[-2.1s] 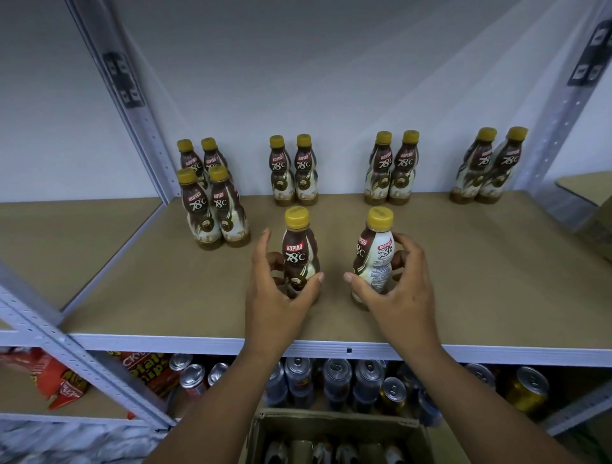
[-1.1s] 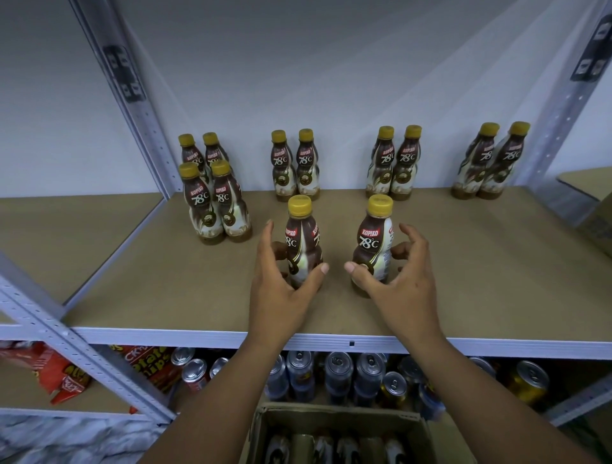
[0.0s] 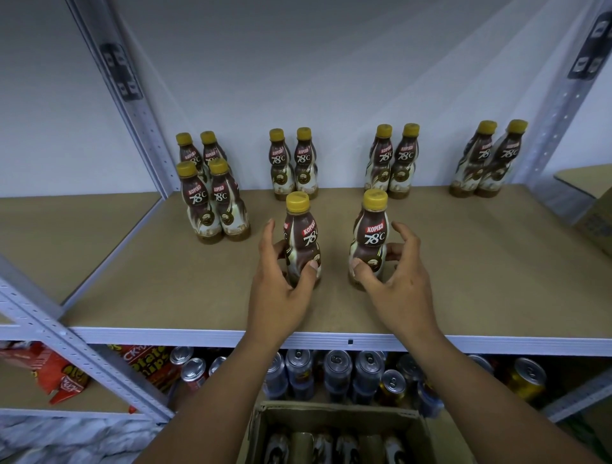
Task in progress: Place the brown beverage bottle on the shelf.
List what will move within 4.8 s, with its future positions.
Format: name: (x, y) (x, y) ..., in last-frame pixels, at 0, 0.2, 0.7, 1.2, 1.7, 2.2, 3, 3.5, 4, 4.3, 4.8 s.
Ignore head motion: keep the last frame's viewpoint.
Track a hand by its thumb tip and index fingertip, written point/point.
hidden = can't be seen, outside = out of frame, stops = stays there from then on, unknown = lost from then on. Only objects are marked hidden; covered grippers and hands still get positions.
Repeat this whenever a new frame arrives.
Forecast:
brown coffee bottle with yellow cap: (302, 239) (302, 239) (302, 238) (300, 237) (300, 237) (301, 237) (301, 238) (301, 237) (305, 237) (310, 235) (315, 234)
brown coffee bottle with yellow cap: (370, 238) (370, 237) (370, 237) (368, 236) (369, 236) (368, 232) (368, 231) (363, 233) (360, 234) (359, 234) (351, 236)
left hand: (314, 264)/(270, 218) (322, 262)/(267, 217) (320, 262)/(272, 218) (315, 264)/(272, 218) (317, 263)/(272, 218) (316, 262)/(271, 218) (316, 262)/(281, 217) (315, 264)/(281, 217) (318, 266)/(284, 215) (322, 264)/(287, 214) (325, 262)/(293, 211)
right hand: (353, 262)/(394, 222) (346, 265)/(395, 222) (351, 263)/(390, 222) (346, 264)/(390, 222) (349, 264)/(387, 223) (346, 262)/(393, 216) (349, 262)/(390, 217) (357, 265)/(380, 218) (354, 265)/(377, 217) (352, 267)/(374, 219) (342, 269)/(368, 222)

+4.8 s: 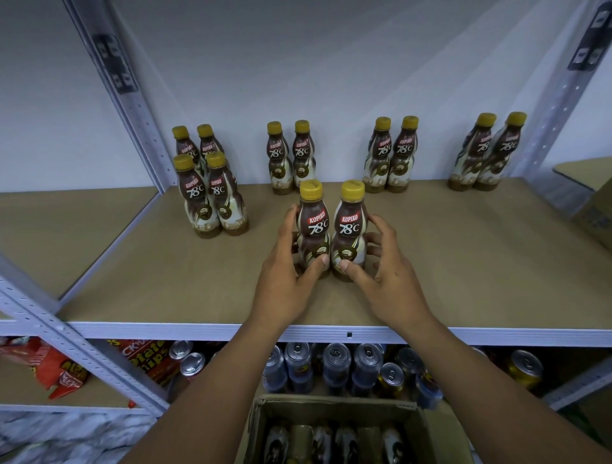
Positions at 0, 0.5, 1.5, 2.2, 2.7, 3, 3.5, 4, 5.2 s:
brown coffee bottle with yellow cap: (314, 228) (313, 227) (312, 209) (309, 190) (306, 177) stops
brown coffee bottle with yellow cap: (350, 230) (350, 229) (344, 208) (339, 189) stops
brown coffee bottle with yellow cap: (346, 446) (346, 446) (346, 446) (346, 446) (346, 446) (346, 446) (346, 446) (346, 446) (362, 446)
left hand: (324, 256)/(291, 204) (328, 253)/(291, 197) (315, 216)/(307, 158) (311, 197)/(304, 140) (316, 218)/(272, 167) (319, 269)/(299, 240) (319, 425)/(305, 377) outside/(297, 456) (318, 460)/(292, 439)
right hand: (341, 262)/(367, 215) (338, 258)/(374, 205) (337, 217)/(351, 160) (332, 198)/(344, 143) (336, 213)/(377, 162) (344, 267)/(363, 231) (355, 424)/(362, 375) outside/(373, 454) (360, 453)/(380, 431)

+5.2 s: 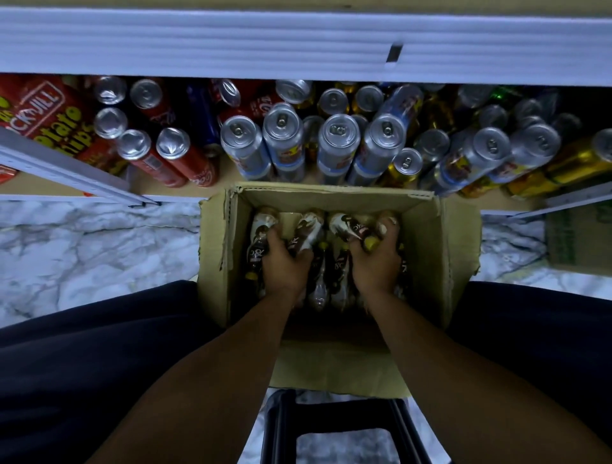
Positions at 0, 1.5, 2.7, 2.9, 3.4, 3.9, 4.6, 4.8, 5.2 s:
brown coffee bottle with yellow cap: (304, 235) outside outside outside outside outside outside outside outside
brown coffee bottle with yellow cap: (353, 231) outside outside outside outside outside outside outside outside

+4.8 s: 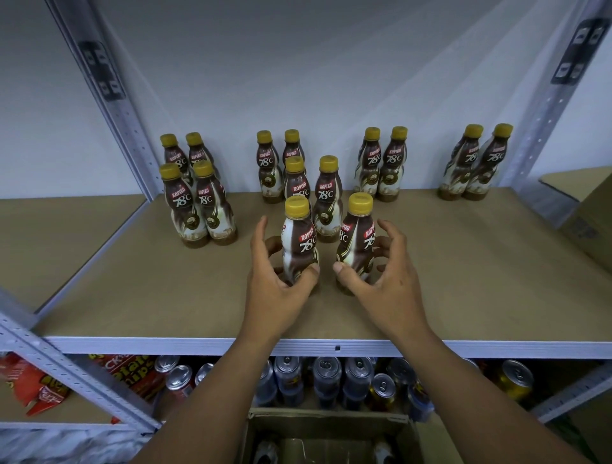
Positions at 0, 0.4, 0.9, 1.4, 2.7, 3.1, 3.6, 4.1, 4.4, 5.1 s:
brown coffee bottle with yellow cap: (299, 243) (299, 243) (298, 242) (301, 242) (302, 240) (302, 240) (309, 239) (310, 240) (310, 240) (341, 240)
brown coffee bottle with yellow cap: (357, 242) (357, 243) (357, 242) (355, 241) (352, 240) (352, 239) (347, 239) (348, 239) (348, 239) (376, 239)
left hand: (313, 267)/(268, 219) (316, 264)/(266, 217) (320, 263)/(262, 215) (309, 263)/(267, 216) (312, 263)/(265, 217) (314, 262)/(266, 215) (319, 262)/(272, 214) (321, 256)/(273, 205) (317, 247)/(291, 181) (348, 251)/(331, 187)
right hand: (336, 265)/(380, 220) (339, 264)/(379, 222) (338, 263)/(381, 221) (340, 263)/(380, 219) (341, 263)/(381, 219) (338, 263)/(380, 219) (337, 264)/(378, 219) (338, 259)/(380, 211) (339, 250)/(366, 185) (370, 248)/(393, 185)

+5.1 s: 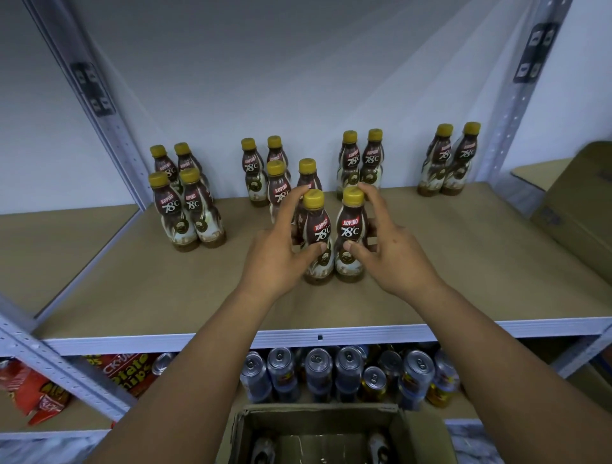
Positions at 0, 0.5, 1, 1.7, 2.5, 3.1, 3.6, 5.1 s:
brown coffee bottle with yellow cap: (318, 235) (364, 217) (377, 203) (383, 193) stops
brown coffee bottle with yellow cap: (351, 233) (398, 216) (409, 200) (413, 191) stops
brown coffee bottle with yellow cap: (380, 449) hidden hidden hidden hidden hidden hidden (373, 459)
left hand: (326, 245)/(306, 186) (371, 224)/(355, 169) (384, 207)/(369, 157) (388, 197)/(374, 149) (387, 196)/(373, 147) (391, 199)/(377, 149) (386, 240)/(349, 193) outside/(261, 449)
right hand: (346, 242)/(362, 182) (390, 223)/(405, 169) (401, 207)/(418, 156) (407, 198)/(424, 147) (406, 196)/(424, 146) (409, 200)/(429, 148) (412, 235)/(452, 196) outside/(371, 434)

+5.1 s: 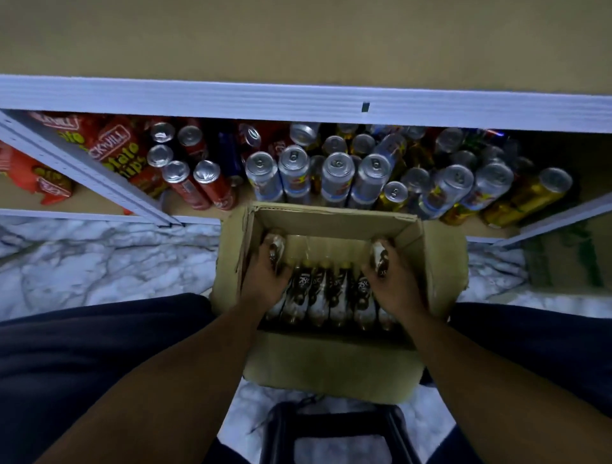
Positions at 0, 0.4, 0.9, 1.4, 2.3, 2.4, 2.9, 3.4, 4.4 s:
brown coffee bottle with yellow cap: (274, 252) (275, 250) (283, 250) (288, 251) (272, 159) (272, 112) outside outside outside
brown coffee bottle with yellow cap: (381, 257) (382, 260) (383, 258) (377, 258) (476, 171) (516, 132) outside outside outside
left hand: (289, 265)/(272, 242) (290, 263)/(270, 240) (286, 268)/(275, 237) (294, 258)/(270, 234) (308, 130)/(233, 73) (321, 70)/outside outside outside outside
right hand: (364, 264)/(382, 239) (368, 274)/(391, 251) (372, 270)/(396, 249) (374, 267)/(399, 242) (459, 134)/(558, 76) (496, 75)/outside outside outside outside

